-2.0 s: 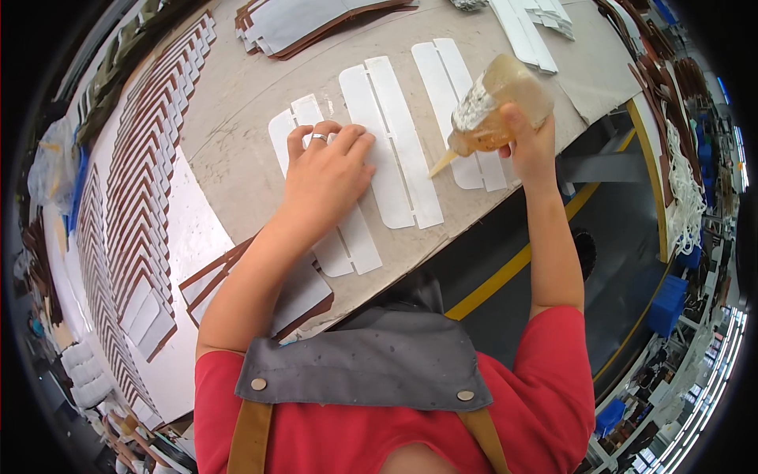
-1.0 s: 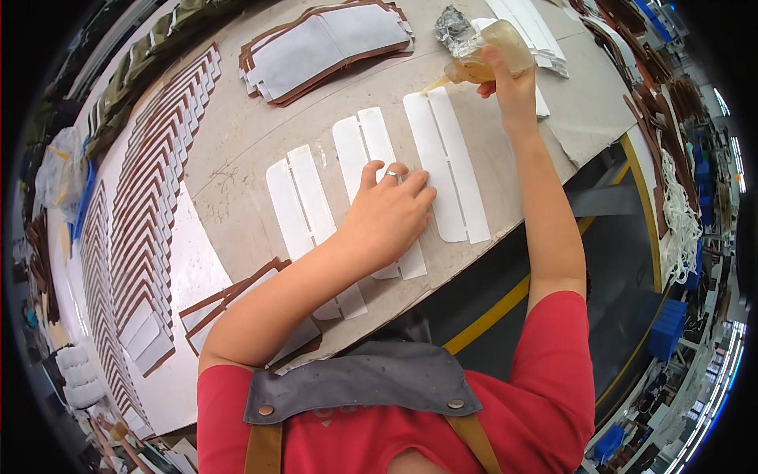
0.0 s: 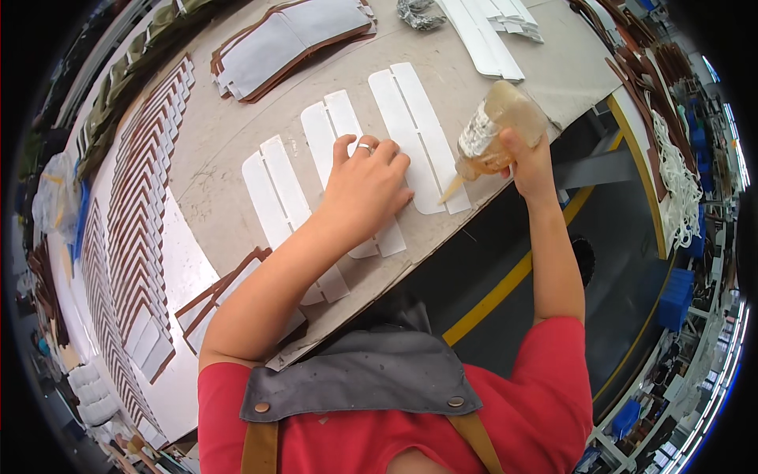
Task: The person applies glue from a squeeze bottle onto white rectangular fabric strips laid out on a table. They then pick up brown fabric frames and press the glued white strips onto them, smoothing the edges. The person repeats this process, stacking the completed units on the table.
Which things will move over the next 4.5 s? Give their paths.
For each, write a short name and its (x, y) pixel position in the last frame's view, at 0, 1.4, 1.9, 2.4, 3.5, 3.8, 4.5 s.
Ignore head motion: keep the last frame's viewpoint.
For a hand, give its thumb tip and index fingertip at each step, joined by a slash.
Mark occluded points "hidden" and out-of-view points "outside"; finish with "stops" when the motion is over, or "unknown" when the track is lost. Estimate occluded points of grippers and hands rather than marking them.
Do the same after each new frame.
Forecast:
glue squeeze bottle: (497, 130) (518, 153) (558, 127) (466, 30) (534, 144) (622, 118) (509, 137)
left hand: (402, 192)/(397, 168) (402, 190)/(396, 166) (402, 192)/(398, 164) (403, 197)/(406, 167) (401, 189)/(402, 161) (383, 177)/(379, 149) (315, 286)/(314, 277)
right hand: (502, 122)/(498, 112) (513, 173)/(528, 114) (549, 144)/(573, 97) (453, 28)/(478, 18) (543, 137)/(540, 122) (651, 116)/(602, 80) (394, 275)/(377, 253)

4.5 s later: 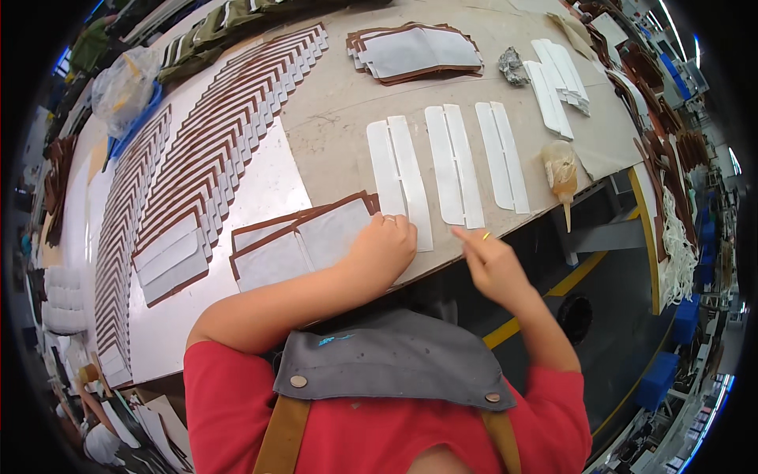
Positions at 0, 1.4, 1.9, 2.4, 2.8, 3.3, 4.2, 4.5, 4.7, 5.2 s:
white slotted fabric strip: (398, 180) (239, 208) (269, 218) (318, 257) stops
left hand: (390, 248)/(394, 238) (184, 257)/(170, 255) (199, 276)/(184, 276) (261, 299)/(257, 284) (264, 298)/(261, 281) (266, 300)/(261, 283) (264, 299)/(259, 283) (263, 299)/(259, 285) stops
right hand: (468, 248)/(460, 227) (363, 170)/(367, 192) (353, 192)/(366, 166) (385, 245)/(378, 226) (385, 243)/(374, 227) (376, 246)/(364, 228) (371, 248)/(360, 231) stops

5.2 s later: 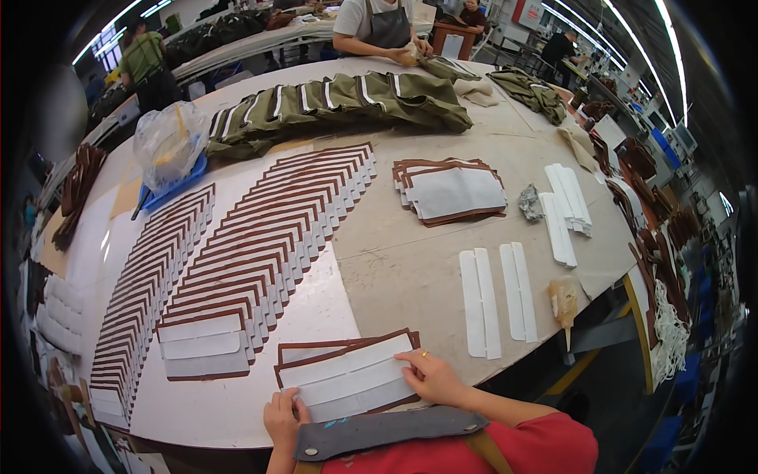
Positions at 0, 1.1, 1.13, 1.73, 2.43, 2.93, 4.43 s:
left hand: (296, 402)/(296, 393) (312, 400)/(315, 388) (319, 399)/(323, 386) (346, 393)/(353, 373) (326, 426)/(324, 416) (328, 426)/(328, 414) (305, 397)/(300, 380)
right hand: (405, 371)/(397, 358) (415, 368)/(405, 356) (416, 368)/(405, 356) (417, 366)/(403, 349) (352, 396)/(329, 380) (342, 401)/(319, 380) (403, 361)/(397, 337)

